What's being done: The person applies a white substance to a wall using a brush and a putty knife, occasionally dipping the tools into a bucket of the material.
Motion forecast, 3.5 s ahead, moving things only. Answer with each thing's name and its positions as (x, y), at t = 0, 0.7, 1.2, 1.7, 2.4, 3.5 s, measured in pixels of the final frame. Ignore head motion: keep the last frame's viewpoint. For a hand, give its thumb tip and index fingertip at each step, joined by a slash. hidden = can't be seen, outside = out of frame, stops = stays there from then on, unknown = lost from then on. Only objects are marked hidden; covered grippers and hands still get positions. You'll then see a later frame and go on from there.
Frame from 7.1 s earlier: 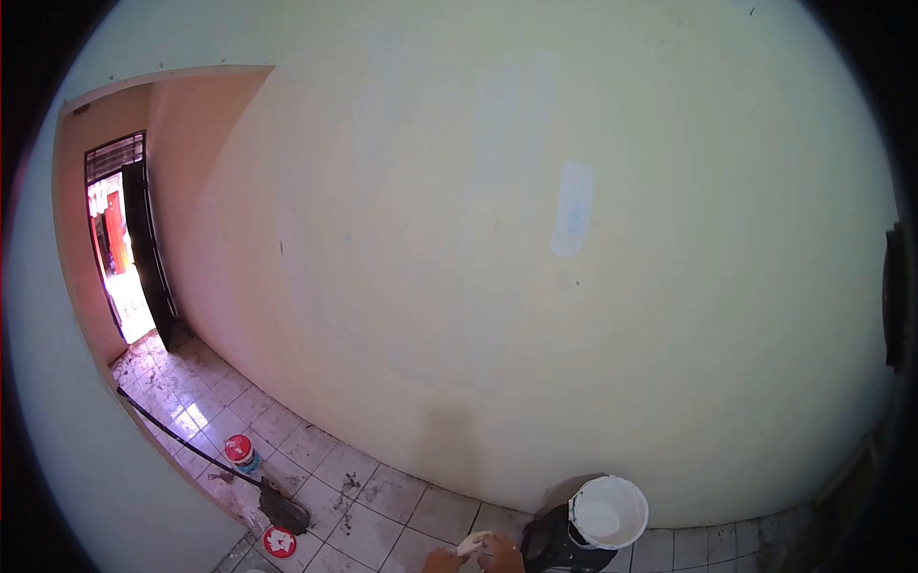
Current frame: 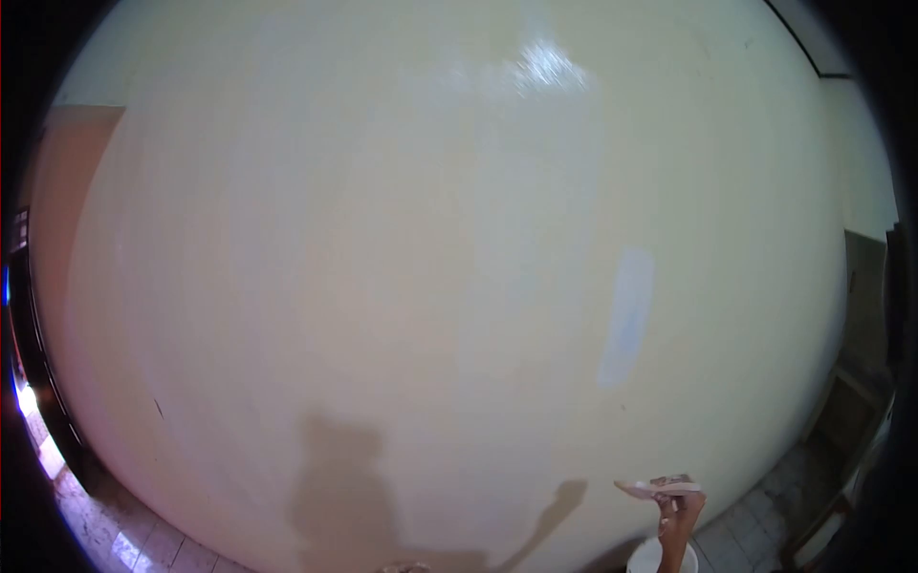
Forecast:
paintbrush with pale handle: hidden (689, 545) (646, 569) (657, 564) (660, 567) (688, 517)

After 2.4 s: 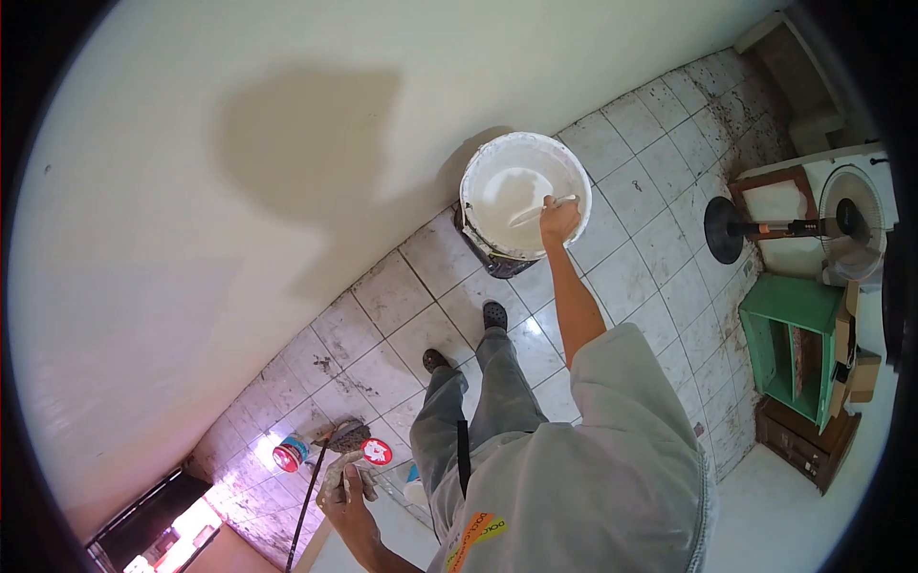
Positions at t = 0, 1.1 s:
paintbrush with pale handle: (539, 212) (541, 144)
left hand: (352, 463)/(358, 457) (302, 509)/(298, 493)
right hand: (549, 201)/(563, 201) (589, 154)/(580, 148)

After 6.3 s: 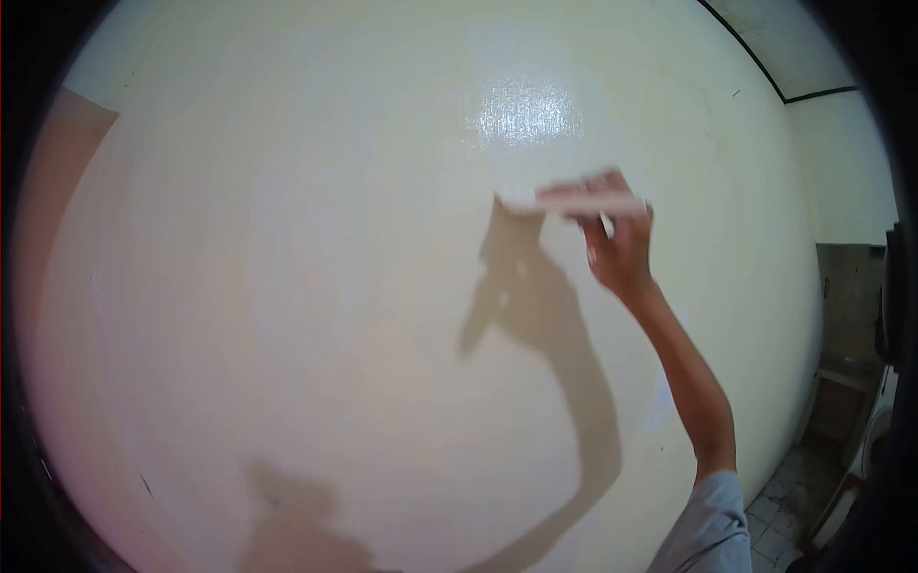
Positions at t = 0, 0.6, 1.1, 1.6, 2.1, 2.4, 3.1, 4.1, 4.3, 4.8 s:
paintbrush with pale handle: (567, 205) (565, 269) (514, 126) (503, 53) (584, 136) (559, 25) (577, 59) hidden hidden (589, 130)
left hand: outside/(394, 565) (545, 313)/(549, 273) (520, 124)/(519, 115) (490, 39)/(484, 32) (584, 133)/(583, 130) outside/(558, 1) (580, 36)/(582, 39) outside (546, 52)/(547, 48) (584, 127)/(578, 118)
right hand: (581, 215)/(568, 215) (562, 297)/(575, 261) (736, 261)/(732, 262) (747, 312)/(745, 314) (728, 303)/(728, 301) (726, 307)/(725, 308) (725, 307)/(725, 308) (721, 278)/(720, 283) (718, 277)/(715, 283) (715, 269)/(714, 275)

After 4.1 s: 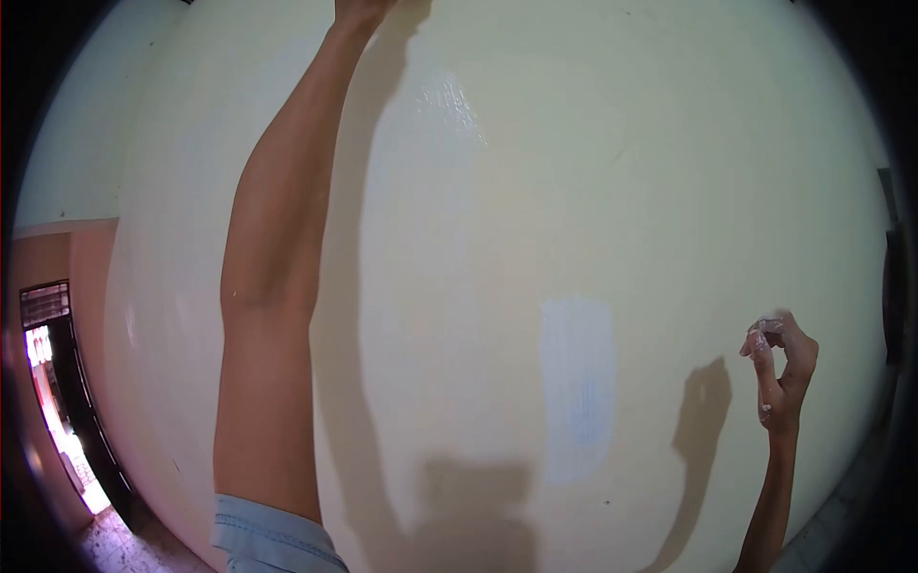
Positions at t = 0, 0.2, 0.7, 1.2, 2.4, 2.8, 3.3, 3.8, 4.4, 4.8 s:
paintbrush with pale handle: hidden hidden (481, 124) (464, 193) (559, 258) (522, 248) (468, 235) (467, 182) (466, 111) (471, 131)
left hand: outside (404, 36)/(405, 31) (467, 124)/(459, 112) (479, 206)/(478, 177) (558, 280)/(577, 252) (472, 2)/(472, 4) (474, 235)/(473, 226) outside (463, 113)/(452, 110) outside
right hand: (758, 333)/(758, 339) (755, 328)/(752, 336) (754, 308)/(753, 316) (754, 306)/(752, 316) (741, 286)/(742, 305) (743, 297)/(744, 317) (741, 290)/(743, 311) (725, 238)/(730, 266) (756, 304)/(757, 325) (750, 290)/(751, 313)

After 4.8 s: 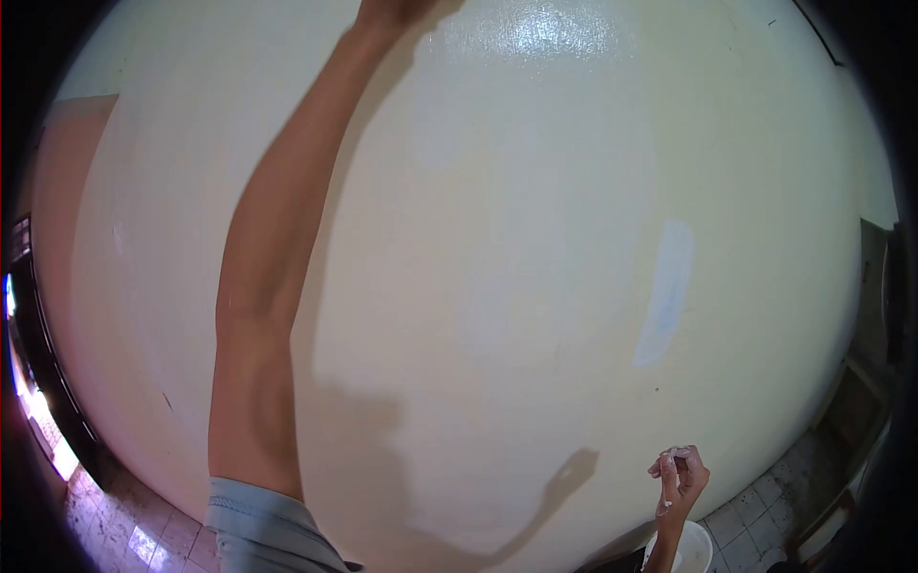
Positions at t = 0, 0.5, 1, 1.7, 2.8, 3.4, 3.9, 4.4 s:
paintbrush with pale handle: (506, 306) (507, 335) (501, 97) outside hidden hidden hidden hidden
left hand: outside (511, 348)/(511, 333) (506, 111)/(509, 91) outside unknown
right hand: (669, 454)/(665, 463) (670, 456)/(664, 464) (663, 450)/(658, 458) outside unknown

